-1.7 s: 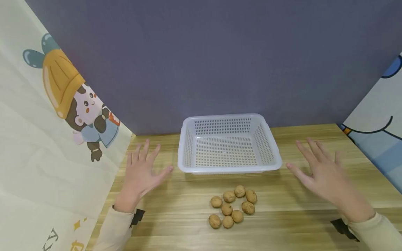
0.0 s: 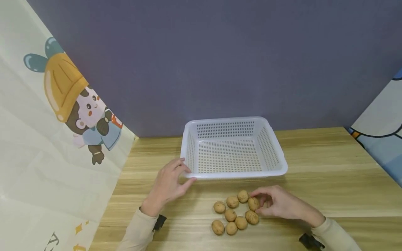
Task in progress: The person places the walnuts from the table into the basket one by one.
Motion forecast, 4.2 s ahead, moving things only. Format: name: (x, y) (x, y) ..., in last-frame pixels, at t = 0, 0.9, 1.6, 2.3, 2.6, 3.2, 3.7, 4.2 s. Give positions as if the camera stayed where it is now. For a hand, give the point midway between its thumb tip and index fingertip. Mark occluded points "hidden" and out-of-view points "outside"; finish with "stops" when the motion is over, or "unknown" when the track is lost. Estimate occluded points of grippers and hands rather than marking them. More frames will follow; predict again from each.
brown walnut: (254, 204) (251, 167) (241, 129) (240, 131) (238, 137) (237, 141) stops
right hand: (255, 206) (256, 169) (244, 128) (242, 129) (240, 135) (239, 141) (240, 139) (235, 137)

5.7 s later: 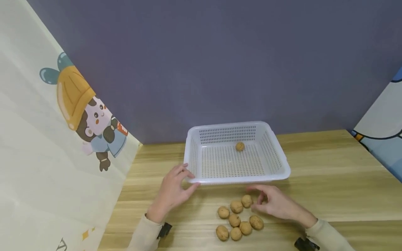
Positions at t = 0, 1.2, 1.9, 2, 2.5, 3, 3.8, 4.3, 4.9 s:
brown walnut: (247, 201) (247, 201) (252, 202) (253, 200) (255, 184) (248, 161) (230, 126) (228, 120) (231, 134)
right hand: (251, 200) (249, 203) (254, 207) (255, 206) (258, 188) (252, 162) (233, 127) (230, 118) (234, 134)

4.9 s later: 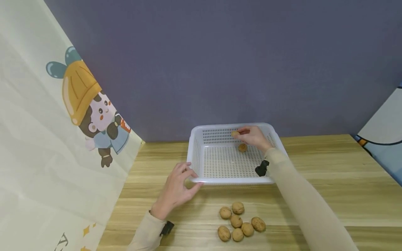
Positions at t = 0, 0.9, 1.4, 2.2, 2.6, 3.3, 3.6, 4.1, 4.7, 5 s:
brown walnut: (236, 135) (235, 147) stops
right hand: (237, 134) (237, 146) (235, 140) (225, 151) (226, 177) (238, 203) (238, 207) (240, 209) stops

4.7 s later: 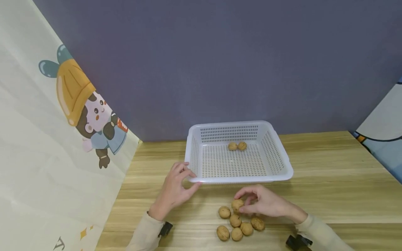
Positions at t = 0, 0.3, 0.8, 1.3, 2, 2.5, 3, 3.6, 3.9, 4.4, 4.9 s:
brown walnut: (237, 205) (238, 205) (245, 189) (237, 174) (227, 146) (225, 138) (222, 141) (223, 147) stops
right hand: (240, 208) (241, 208) (247, 191) (239, 177) (229, 148) (225, 138) (223, 142) (223, 147) stops

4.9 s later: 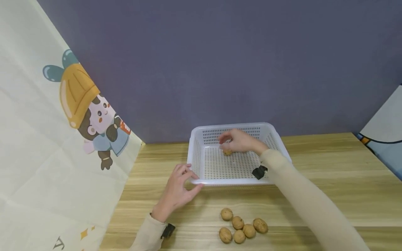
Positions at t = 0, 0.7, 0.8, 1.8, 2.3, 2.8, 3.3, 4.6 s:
brown walnut: (237, 222) (237, 222) (237, 222) (237, 222) (237, 224) (236, 221) (235, 220) (233, 205)

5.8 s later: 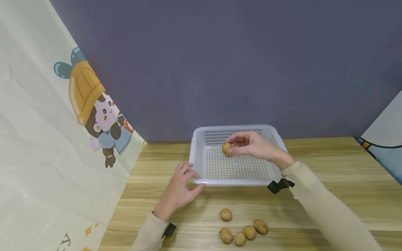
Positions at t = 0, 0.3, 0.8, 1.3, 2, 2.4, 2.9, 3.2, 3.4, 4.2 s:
brown walnut: (227, 149) (228, 139) (231, 137) (229, 148) (228, 157) stops
right hand: (230, 150) (230, 139) (232, 136) (230, 147) (230, 158) (231, 159) (231, 154) (227, 153) (224, 165) (224, 218)

